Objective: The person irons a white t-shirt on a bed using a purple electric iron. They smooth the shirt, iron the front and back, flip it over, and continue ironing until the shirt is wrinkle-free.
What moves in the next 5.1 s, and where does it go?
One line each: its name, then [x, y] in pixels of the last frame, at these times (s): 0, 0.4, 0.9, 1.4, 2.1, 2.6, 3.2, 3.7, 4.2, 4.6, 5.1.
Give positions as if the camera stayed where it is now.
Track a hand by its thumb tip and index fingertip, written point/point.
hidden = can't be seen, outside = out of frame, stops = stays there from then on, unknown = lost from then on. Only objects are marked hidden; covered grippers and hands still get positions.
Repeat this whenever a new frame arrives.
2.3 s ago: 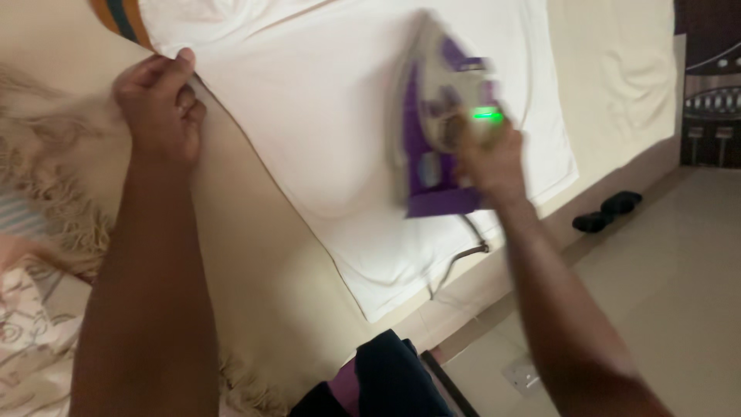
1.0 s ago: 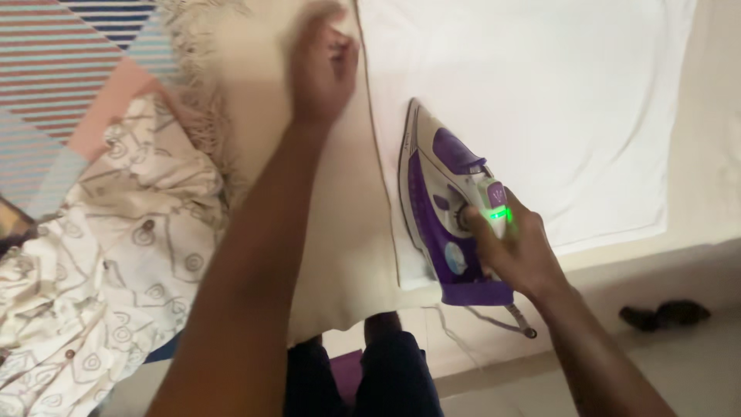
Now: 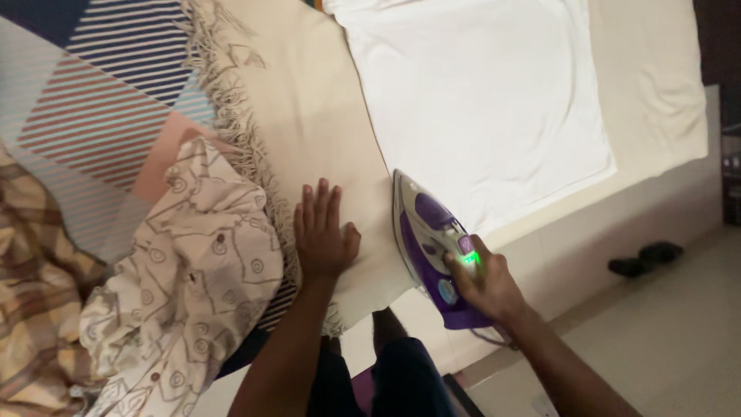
purple electric iron: [440, 249] [440, 251] [488, 194] [573, 191] [519, 165] [504, 196] [569, 257] [529, 186] [593, 164] [578, 181] [617, 151]
left hand: [349, 225]/[335, 187] [343, 224]/[329, 191] [391, 204]/[364, 174] [456, 228]/[446, 188] [442, 264]/[453, 249] [439, 240]/[438, 240] [454, 141]/[462, 112] [430, 162]/[441, 126] [414, 166]/[424, 132] [390, 177]/[400, 143] [337, 171]/[331, 142]
right hand: [449, 249]/[460, 243] [447, 263]/[447, 250] [492, 193]/[511, 181] [580, 182]/[605, 174] [546, 181]/[527, 150] [531, 219]/[489, 199] [585, 274]/[576, 255] [539, 194]/[545, 195] [611, 166]/[637, 159] [597, 181]/[621, 181] [639, 144]/[659, 147]

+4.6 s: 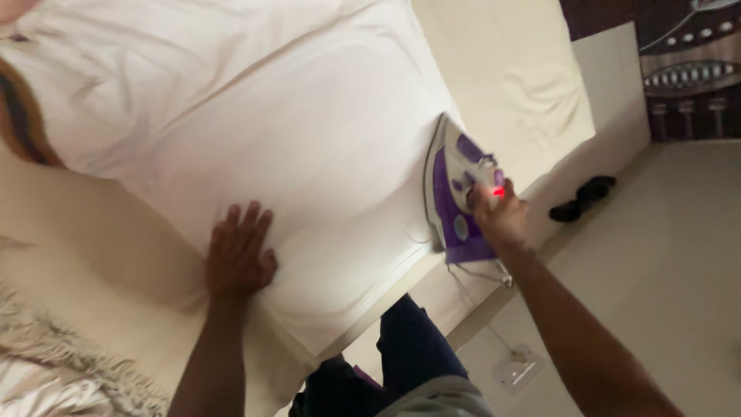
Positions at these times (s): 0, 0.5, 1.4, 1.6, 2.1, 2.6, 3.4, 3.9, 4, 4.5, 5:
purple electric iron: [465, 193] [488, 163] [417, 247] [440, 247] [462, 259] [458, 254] [437, 247] [422, 249] [416, 251] [401, 253] [378, 241]
white t-shirt with striped cuffs: [249, 116] [249, 116] [196, 145] [190, 145] [185, 144] [193, 147] [199, 143] [208, 143] [212, 149] [204, 134] [206, 135]
left hand: [268, 251]/[266, 214] [203, 266]/[183, 240] [253, 258]/[249, 260] [255, 269]/[254, 267] [244, 286]/[240, 291] [223, 375]/[225, 366] [284, 288]/[268, 280] [275, 297]/[270, 301] [280, 297]/[273, 301] [215, 269]/[212, 273] [211, 290]/[213, 295]
right hand: [480, 193]/[504, 185] [504, 156]/[525, 152] [423, 257]/[435, 243] [450, 259]/[459, 249] [469, 267]/[479, 260] [465, 258]/[475, 249] [446, 252]/[454, 238] [424, 251]/[433, 242] [418, 249]/[428, 240] [405, 256]/[418, 250] [382, 243]/[393, 234]

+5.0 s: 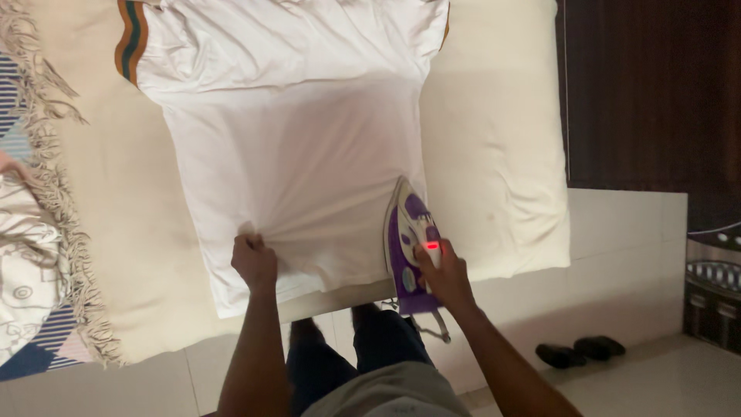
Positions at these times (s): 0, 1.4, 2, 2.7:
purple electric iron: [411, 246] [447, 285] [555, 179] [548, 199]
white t-shirt with striped cuffs: [295, 127] [320, 137] [328, 184] [347, 192]
left hand: [256, 237]/[255, 241] [261, 275]/[250, 276] [312, 328]/[299, 334] [354, 325]/[349, 312]
right hand: [415, 246]/[423, 247] [451, 286]/[463, 280] [514, 204]/[538, 188] [517, 237]/[534, 228]

